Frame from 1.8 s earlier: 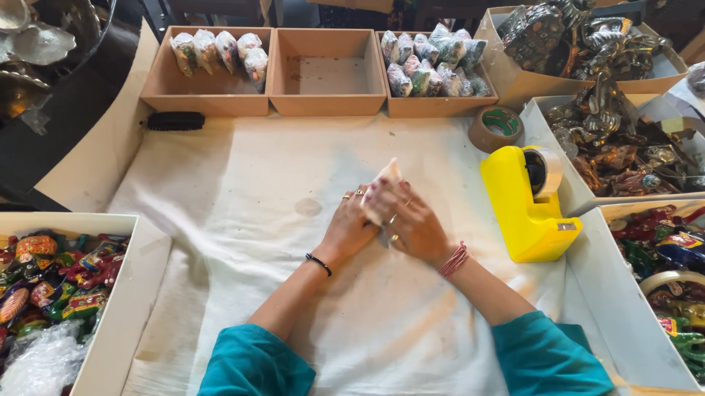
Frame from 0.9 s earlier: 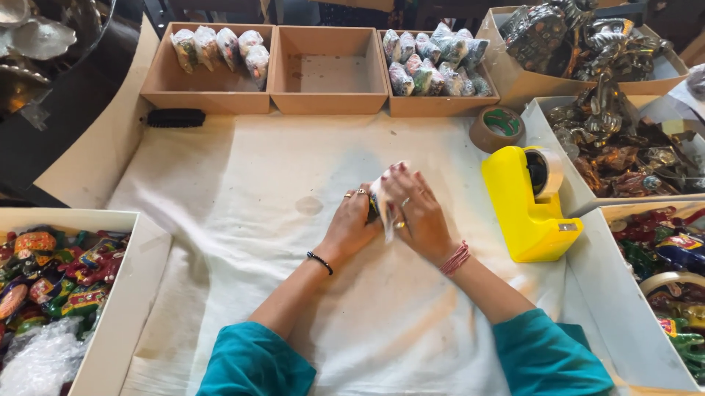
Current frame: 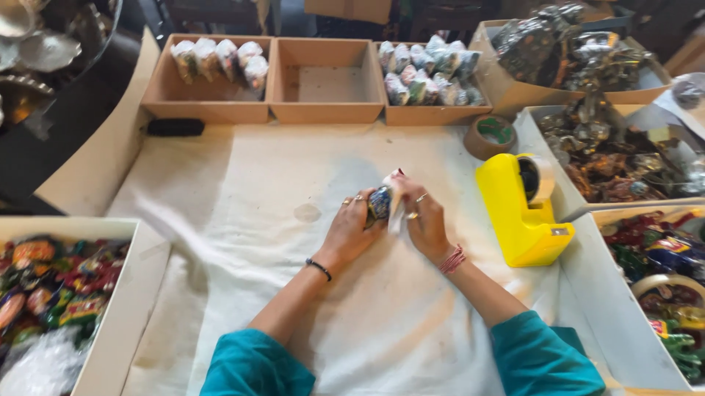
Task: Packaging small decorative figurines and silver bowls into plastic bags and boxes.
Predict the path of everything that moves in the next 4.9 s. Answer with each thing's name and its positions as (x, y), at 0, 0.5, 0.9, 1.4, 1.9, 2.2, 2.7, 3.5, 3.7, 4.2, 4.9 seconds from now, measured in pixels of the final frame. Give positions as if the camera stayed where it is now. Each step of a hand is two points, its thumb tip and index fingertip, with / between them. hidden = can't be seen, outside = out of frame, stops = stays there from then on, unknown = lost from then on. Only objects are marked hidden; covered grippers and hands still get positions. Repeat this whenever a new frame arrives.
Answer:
small white wiping cloth: (394, 194) (419, 179) (404, 199) (405, 203) (408, 203) (408, 201) (398, 187) (403, 196) (398, 191) (401, 199) (387, 205)
left hand: (382, 222)/(374, 194) (388, 217)/(372, 195) (388, 220)/(376, 200) (390, 221)/(375, 197) (391, 226)/(380, 199) (390, 223)/(379, 200) (387, 216)/(375, 199) (387, 215)/(374, 198) (388, 218)/(375, 198) (385, 215)/(370, 194) (380, 212)/(362, 183)
right hand: (406, 199)/(397, 183) (416, 189)/(424, 170) (408, 195)/(401, 187) (410, 191)/(402, 187) (411, 190)/(406, 188) (413, 190)/(410, 184) (410, 187)/(402, 186) (405, 195)/(399, 186) (408, 192)/(400, 186) (401, 196)/(396, 193) (394, 213)/(387, 200)

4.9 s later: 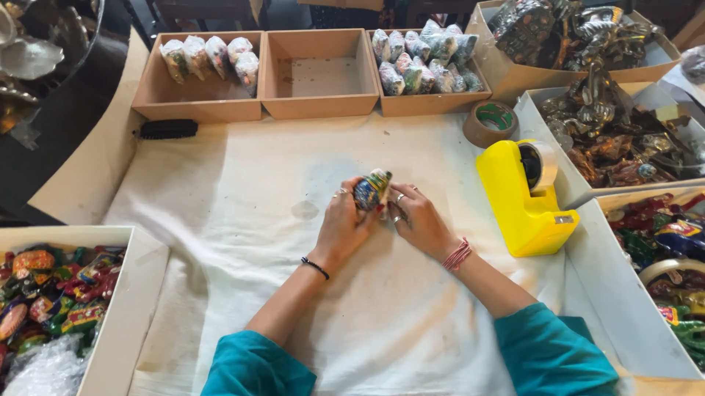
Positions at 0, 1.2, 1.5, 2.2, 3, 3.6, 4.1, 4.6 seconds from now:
small white wiping cloth: (386, 199) (381, 193) (383, 194) (388, 195) (390, 199) (385, 194) (386, 177) (386, 193)
left hand: (378, 206)/(359, 177) (375, 201)/(356, 178) (375, 202)/(361, 179) (369, 197)/(358, 176) (369, 195)/(370, 191) (359, 187)/(359, 182) (367, 190)/(360, 179) (371, 194)/(365, 183)
right hand: (393, 207)/(386, 193) (399, 208)/(386, 190) (399, 208)/(387, 190) (402, 198)/(392, 183) (390, 204)/(393, 195) (387, 199)/(397, 182) (400, 197)/(399, 175) (391, 199)/(387, 186)

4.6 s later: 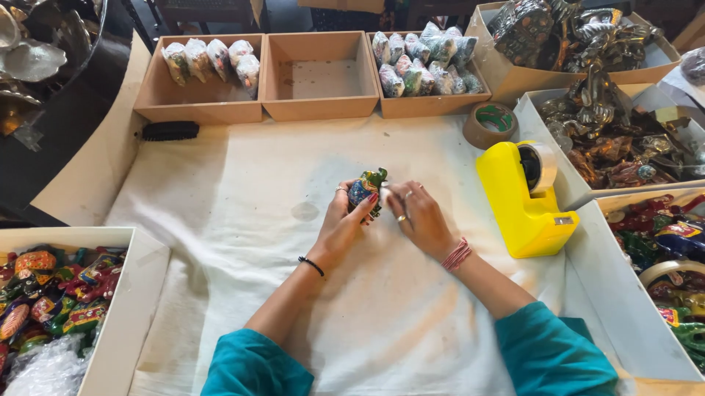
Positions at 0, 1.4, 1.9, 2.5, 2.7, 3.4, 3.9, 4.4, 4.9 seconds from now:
small white wiping cloth: (386, 195) (387, 189) (385, 188) (390, 197) (385, 195) (377, 203) (384, 210) (395, 201) (401, 194)
left hand: (371, 196)/(364, 185) (372, 202)/(365, 181) (370, 199)/(363, 183) (374, 198)/(359, 187) (369, 195)/(356, 186) (356, 188)/(345, 179) (358, 192)/(350, 179) (374, 205)/(356, 168) (381, 215)/(374, 174)
right hand: (390, 200)/(387, 188) (390, 203)/(385, 196) (389, 201)/(390, 197) (387, 206)/(387, 191) (387, 206)/(386, 193) (384, 205)/(383, 192) (388, 204)/(389, 201) (398, 193)/(397, 203) (408, 185)/(399, 196)

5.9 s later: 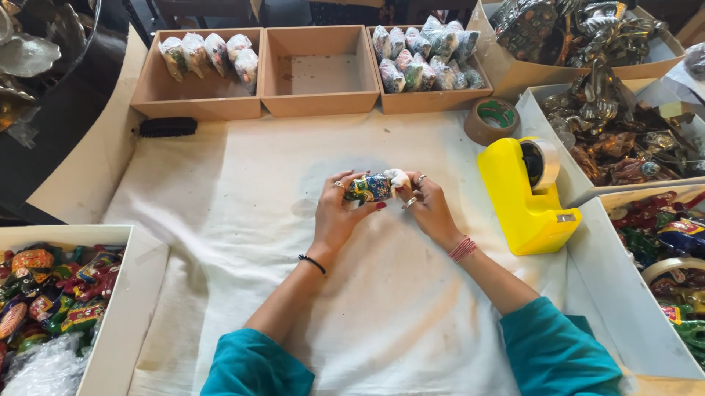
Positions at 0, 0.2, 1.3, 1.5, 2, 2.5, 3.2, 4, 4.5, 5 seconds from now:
small white wiping cloth: (398, 180) (395, 180) (395, 186) (398, 184) (383, 185) (382, 183) (382, 186) (378, 178) stops
left hand: (380, 204)/(364, 174) (378, 202)/(367, 173) (376, 201)/(366, 179) (377, 201)/(368, 181) (375, 199)/(361, 180) (379, 200)/(362, 183) (384, 205)/(369, 182) (380, 204)/(373, 179) (380, 211)/(373, 172) (387, 212)/(378, 173)
right hand: (400, 187)/(396, 179) (398, 189)/(396, 180) (398, 189)/(395, 187) (399, 188)/(396, 188) (390, 195)/(392, 180) (393, 192)/(391, 180) (392, 198)/(384, 188) (405, 206)/(380, 177) (400, 200)/(383, 175) (402, 200)/(387, 174)

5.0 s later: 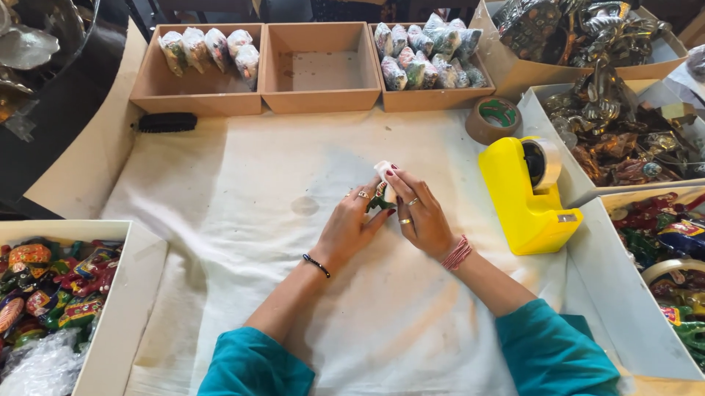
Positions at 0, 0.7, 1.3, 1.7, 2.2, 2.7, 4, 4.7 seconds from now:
green and blue painted elephant figurine: (379, 199) (378, 197) (382, 194) (376, 190) (379, 189) (374, 187) (375, 194) (364, 183)
small white wiping cloth: (384, 176) (385, 179) (393, 179) (393, 184) (397, 186) (395, 184) (385, 180) (383, 191)
left hand: (388, 212)/(380, 173) (384, 212)/(382, 176) (382, 207)/(380, 173) (374, 203)/(377, 174) (374, 200)/(377, 174) (375, 198)/(375, 172) (383, 204)/(373, 181) (365, 191)/(364, 173)
right hand: (404, 200)/(389, 174) (403, 203)/(389, 174) (410, 188)/(398, 169) (399, 188)/(394, 175) (401, 185)/(392, 176) (401, 186)/(393, 175) (397, 198)/(386, 177) (395, 197)/(387, 182)

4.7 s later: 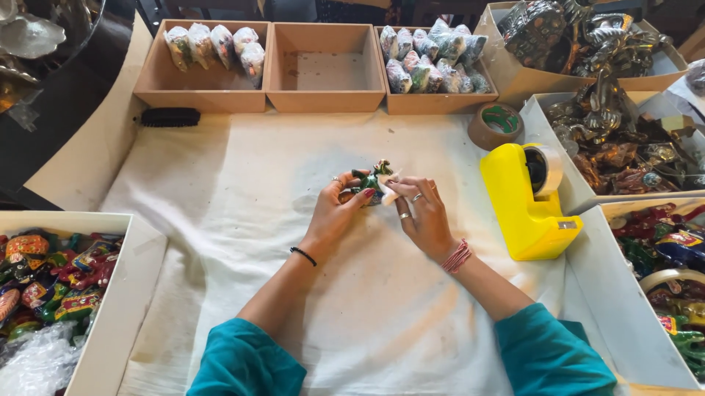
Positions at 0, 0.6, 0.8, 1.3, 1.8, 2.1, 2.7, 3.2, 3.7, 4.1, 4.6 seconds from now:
green and blue painted elephant figurine: (368, 184) (379, 188) (379, 189) (374, 185) (371, 191) (367, 186) (381, 192) (365, 177) (368, 180) (373, 190) (375, 188)
small white wiping cloth: (387, 191) (401, 178) (397, 181) (392, 178) (389, 181) (386, 183) (396, 178) (383, 180) (389, 175) (391, 179) (394, 177)
left hand: (369, 191)/(368, 174) (370, 196)/(370, 181) (375, 203)/(372, 182) (376, 202)/(373, 182) (380, 207)/(374, 193) (382, 203)/(374, 190) (376, 205)/(371, 184) (365, 193)/(363, 175) (365, 194)/(361, 175) (371, 205)/(369, 181) (368, 199)/(366, 177)

